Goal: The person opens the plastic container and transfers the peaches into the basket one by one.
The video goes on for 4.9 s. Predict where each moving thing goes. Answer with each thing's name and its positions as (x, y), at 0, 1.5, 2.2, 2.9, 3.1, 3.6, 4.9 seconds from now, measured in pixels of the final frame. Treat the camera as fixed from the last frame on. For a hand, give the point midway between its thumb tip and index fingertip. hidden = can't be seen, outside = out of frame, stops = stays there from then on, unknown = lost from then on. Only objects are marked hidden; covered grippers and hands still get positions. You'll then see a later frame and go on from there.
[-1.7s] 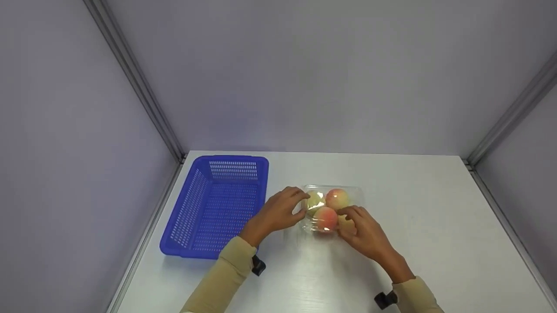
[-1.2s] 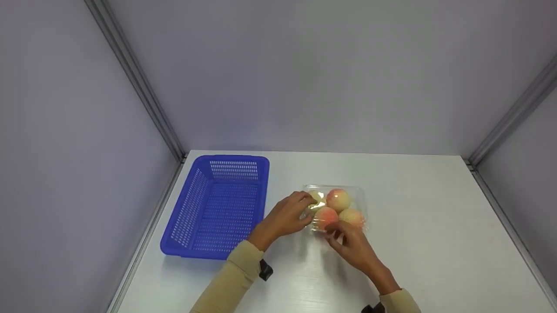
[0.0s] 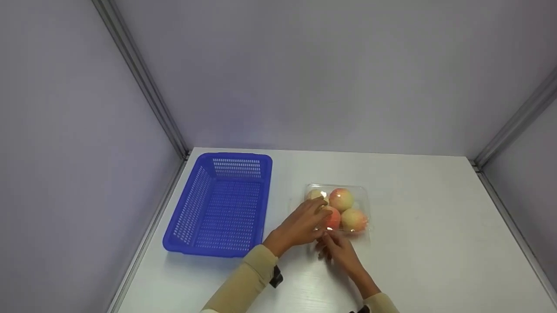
right hand: (320, 233) (323, 230) (324, 227) (331, 225) (331, 226) (326, 228) (325, 229)

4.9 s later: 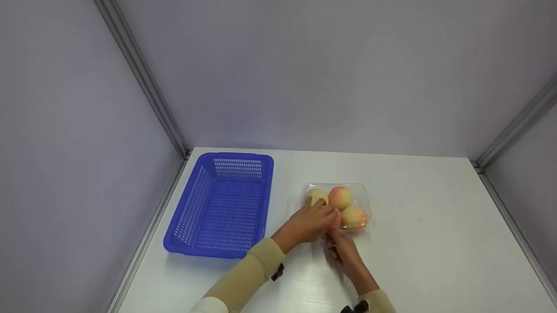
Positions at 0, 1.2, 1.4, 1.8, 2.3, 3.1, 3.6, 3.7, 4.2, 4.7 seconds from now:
left hand: (330, 219) (346, 219) (349, 219) (356, 217) (360, 215) (361, 216) (361, 215) (362, 212) (359, 205) (354, 197)
right hand: (327, 230) (348, 232) stops

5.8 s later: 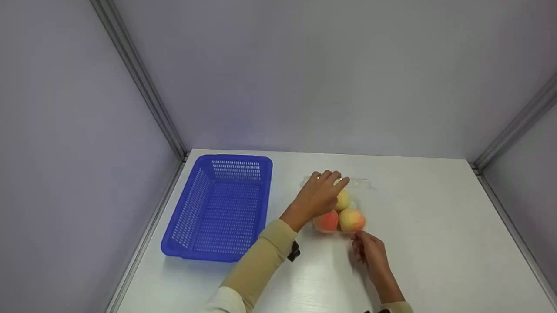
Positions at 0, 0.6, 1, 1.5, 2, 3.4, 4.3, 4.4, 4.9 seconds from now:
left hand: (341, 184) (331, 177) (326, 174) (321, 174) (320, 174) (332, 183) (331, 191) (330, 193) (325, 199)
right hand: (353, 233) (355, 227) (360, 222) (371, 216) (370, 212) (366, 216) stops

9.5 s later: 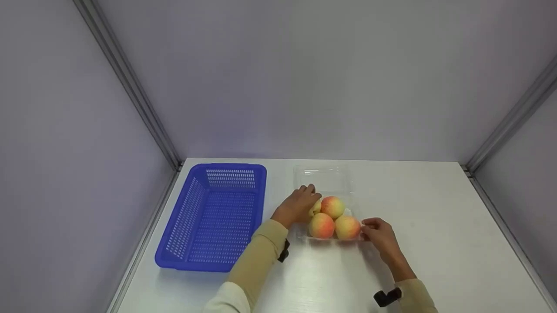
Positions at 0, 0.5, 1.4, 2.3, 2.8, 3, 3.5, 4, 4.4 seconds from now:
pale yellow peach: (312, 206) (313, 205) (315, 201) (317, 197) (316, 192) (316, 192) (313, 190) (310, 187) (306, 184)
left hand: (316, 203) (317, 202) (320, 200) (322, 198) (324, 197) (322, 199) (317, 194) (314, 190) (310, 187)

